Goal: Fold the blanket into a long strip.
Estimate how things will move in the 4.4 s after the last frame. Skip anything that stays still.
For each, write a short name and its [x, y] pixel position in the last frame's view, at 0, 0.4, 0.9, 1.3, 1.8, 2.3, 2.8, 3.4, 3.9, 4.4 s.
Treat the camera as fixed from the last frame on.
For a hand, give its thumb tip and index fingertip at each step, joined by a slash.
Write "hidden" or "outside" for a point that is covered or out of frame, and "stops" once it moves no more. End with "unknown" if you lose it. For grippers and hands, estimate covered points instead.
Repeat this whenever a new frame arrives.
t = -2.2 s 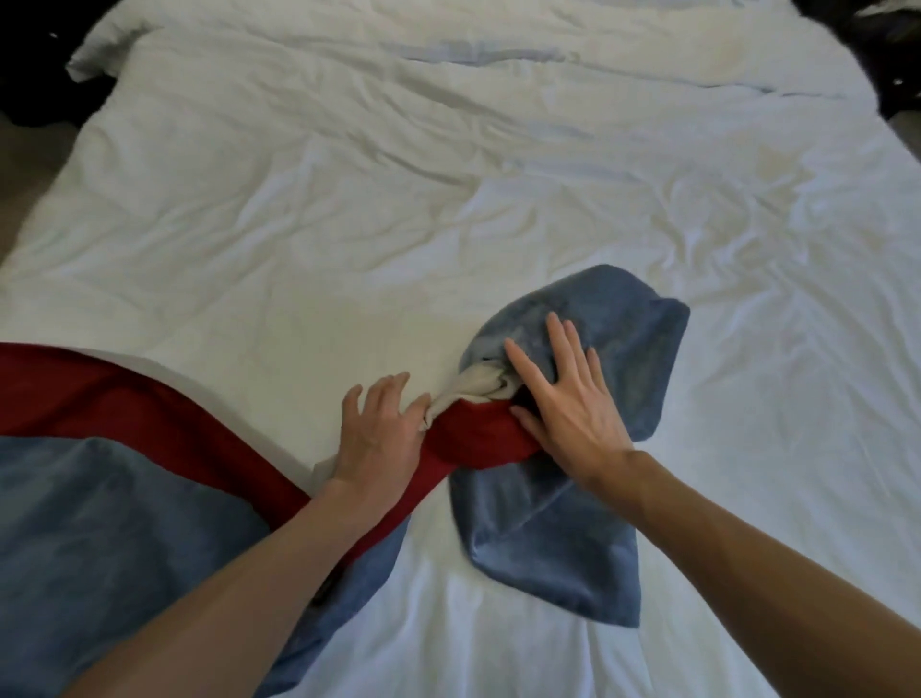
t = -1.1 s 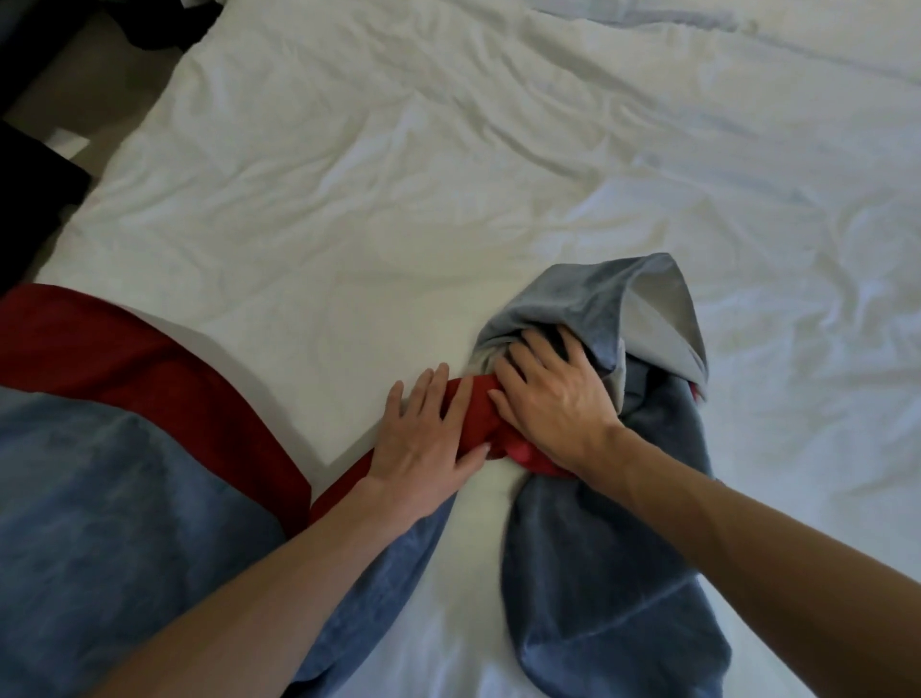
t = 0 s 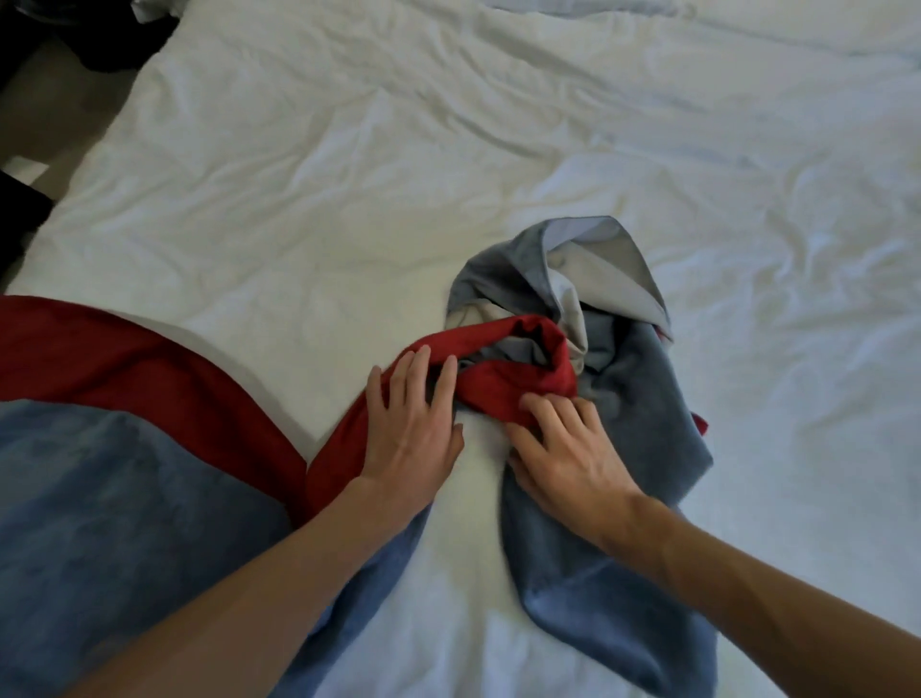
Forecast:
blue-gray blanket with red stripe: [497, 381] [495, 366] [495, 368] [493, 396] [493, 406] [629, 431] [614, 426] [761, 462] [854, 500] [803, 484]
left hand: [454, 431]/[442, 362] [522, 556]/[531, 500] [638, 561]/[659, 495] [730, 551]/[756, 500] [786, 555]/[801, 506] outside outside outside outside outside
right hand: [522, 455]/[522, 426] [569, 525]/[569, 498] [723, 611]/[711, 591] [821, 639]/[830, 649] [868, 629]/[879, 635] outside outside outside outside outside

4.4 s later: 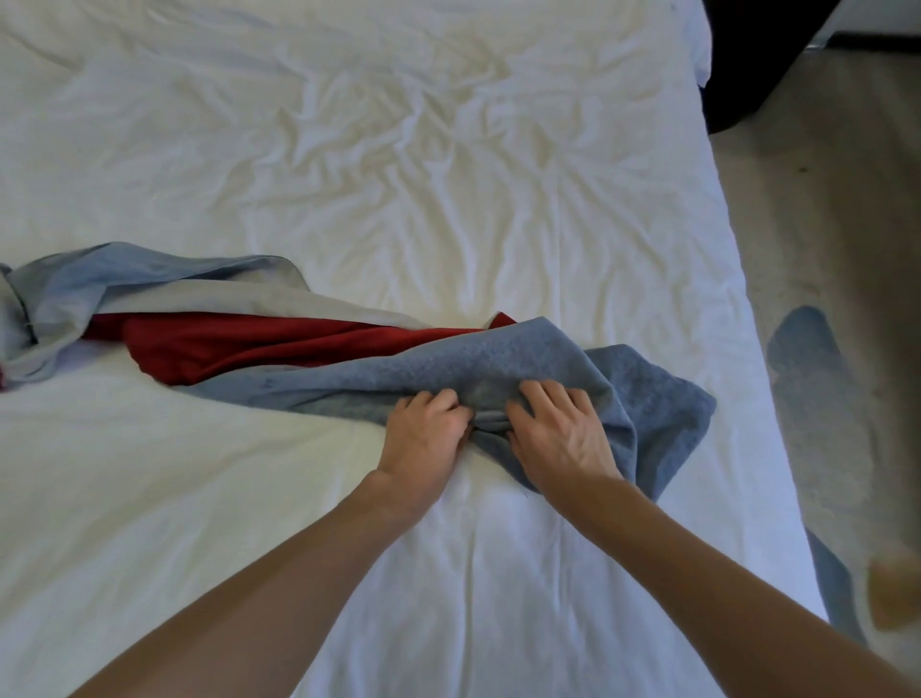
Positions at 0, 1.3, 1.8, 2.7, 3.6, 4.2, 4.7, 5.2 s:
blue-gray blanket with red stripe: [58, 309] [10, 362] [10, 362] [10, 362] outside [24, 352] outside outside
left hand: [466, 415]/[468, 416] [274, 468]/[269, 425] outside outside outside outside outside outside
right hand: [506, 435]/[523, 426] [372, 457]/[361, 437] [39, 540]/[28, 513] outside outside outside outside outside

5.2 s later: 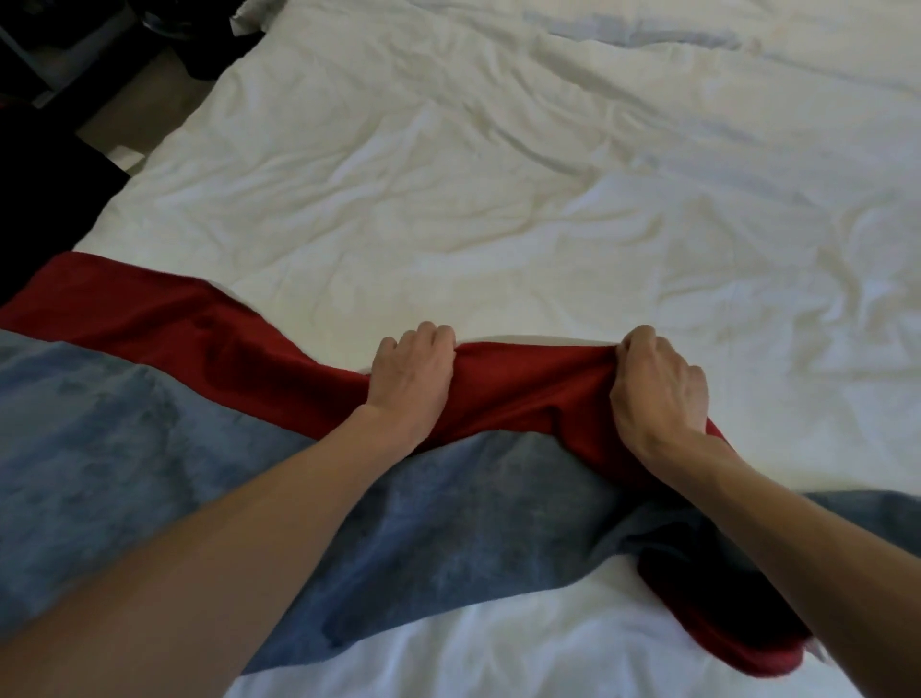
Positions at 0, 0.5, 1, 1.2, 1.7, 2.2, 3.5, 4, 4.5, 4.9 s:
blue-gray blanket with red stripe: [590, 511] [611, 506] [691, 506] [700, 532] [676, 527] [677, 524] [716, 636] [714, 645] outside [699, 692]
left hand: [440, 350]/[443, 348] [463, 349]/[463, 340] [492, 401]/[491, 373] [485, 462]/[486, 438] [495, 584]/[491, 575] [491, 568]/[485, 516] [527, 668]/[527, 660] outside outside outside
right hand: [641, 352]/[633, 359] [629, 379]/[630, 371] [558, 432]/[553, 407] [578, 518]/[573, 491] [615, 624]/[596, 574] [619, 600]/[604, 589] [622, 692]/[603, 662] outside outside outside

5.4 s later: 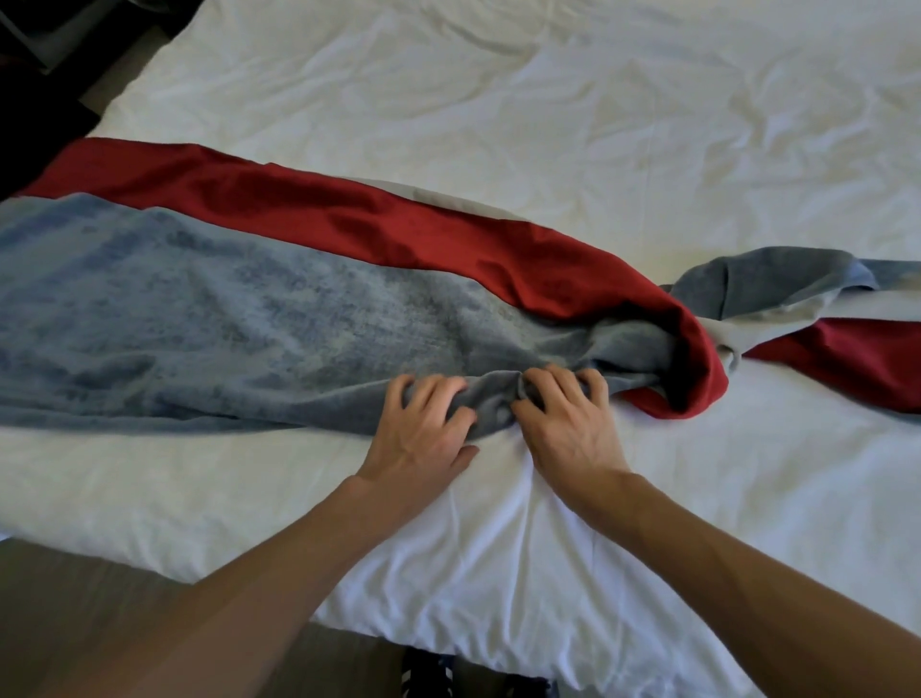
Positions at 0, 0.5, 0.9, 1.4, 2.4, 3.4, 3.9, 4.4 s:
blue-gray blanket with red stripe: [583, 338] [575, 346] [569, 355] [560, 364] [545, 422] [683, 312] [636, 278] [671, 279]
left hand: [465, 446]/[458, 424] [460, 427]/[450, 439] [446, 476]/[435, 468] [430, 474]/[443, 474] [469, 576]/[475, 503] [683, 308]/[672, 276] [607, 207]/[618, 182] [649, 299]/[662, 247]
right hand: [538, 429]/[530, 418] [522, 427]/[529, 435] [519, 482]/[506, 459] [485, 485]/[508, 490] [542, 576]/[517, 553] [752, 411]/[764, 358] [720, 339]/[732, 292] [802, 309]/[782, 298]

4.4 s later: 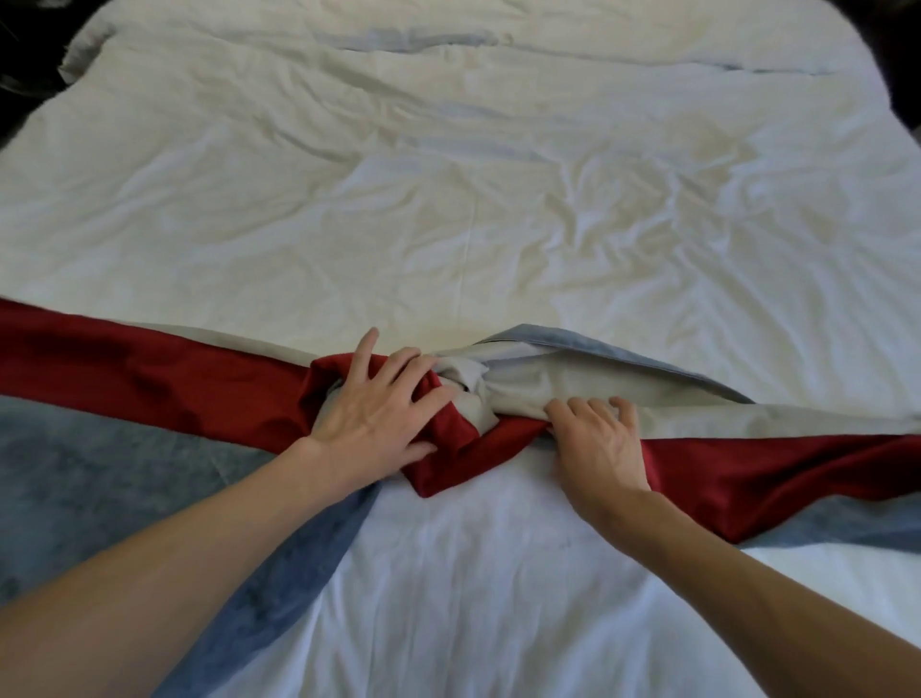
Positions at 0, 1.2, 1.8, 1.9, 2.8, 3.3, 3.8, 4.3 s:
blue-gray blanket with red stripe: [446, 425] [513, 338] [517, 343] [514, 346] [525, 426] [517, 521] [529, 610] [535, 592]
left hand: [423, 449]/[434, 392] [474, 331]/[467, 284] [486, 346]/[492, 320] [502, 366]/[509, 358] [523, 487]/[537, 485] [601, 621]/[597, 614] outside outside/[633, 696]
right hand: [574, 443]/[556, 432] [673, 271]/[669, 249] [588, 388]/[573, 357] [582, 407]/[569, 371] [635, 471]/[605, 449] [699, 682]/[673, 631] outside/[701, 673] outside

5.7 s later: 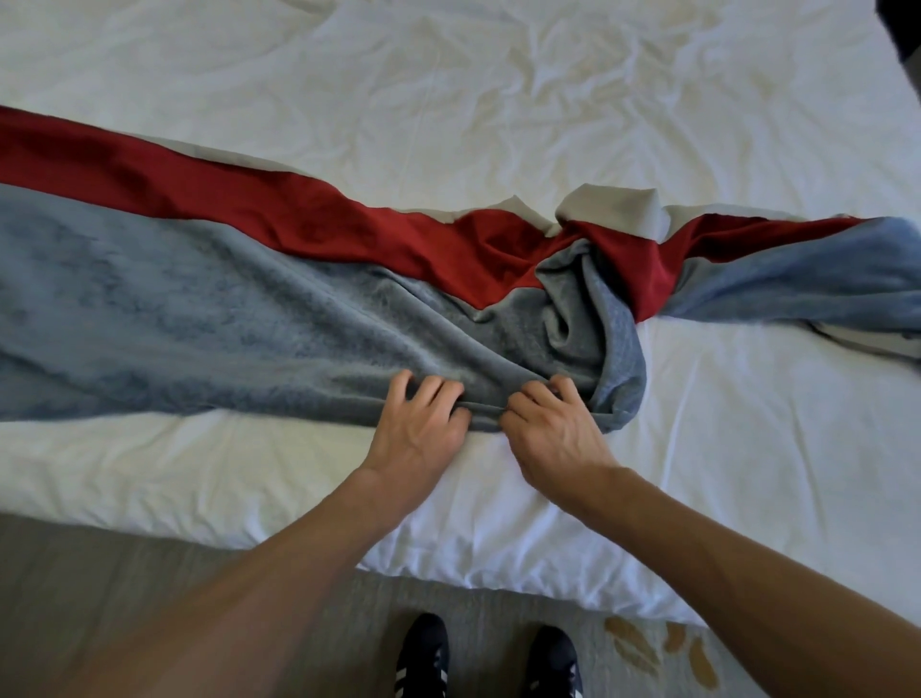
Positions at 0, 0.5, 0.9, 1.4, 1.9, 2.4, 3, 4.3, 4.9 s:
blue-gray blanket with red stripe: [424, 309] [418, 316] [417, 314] [416, 318] [412, 328] [414, 328] [382, 325] stops
left hand: [438, 431]/[449, 429] [428, 475]/[441, 483] [448, 451]/[446, 457] [417, 463]/[430, 451] [415, 503]/[427, 491] [315, 487]/[316, 453] [162, 450]/[173, 412] [152, 474]/[188, 421] [304, 430]/[327, 365]
right hand: [529, 428]/[525, 440] [543, 490]/[519, 490] [500, 475]/[487, 477] [521, 465]/[502, 476] [498, 513]/[492, 509] [415, 530]/[395, 511] [245, 465]/[249, 432] [198, 481]/[241, 442] [360, 420]/[389, 388]

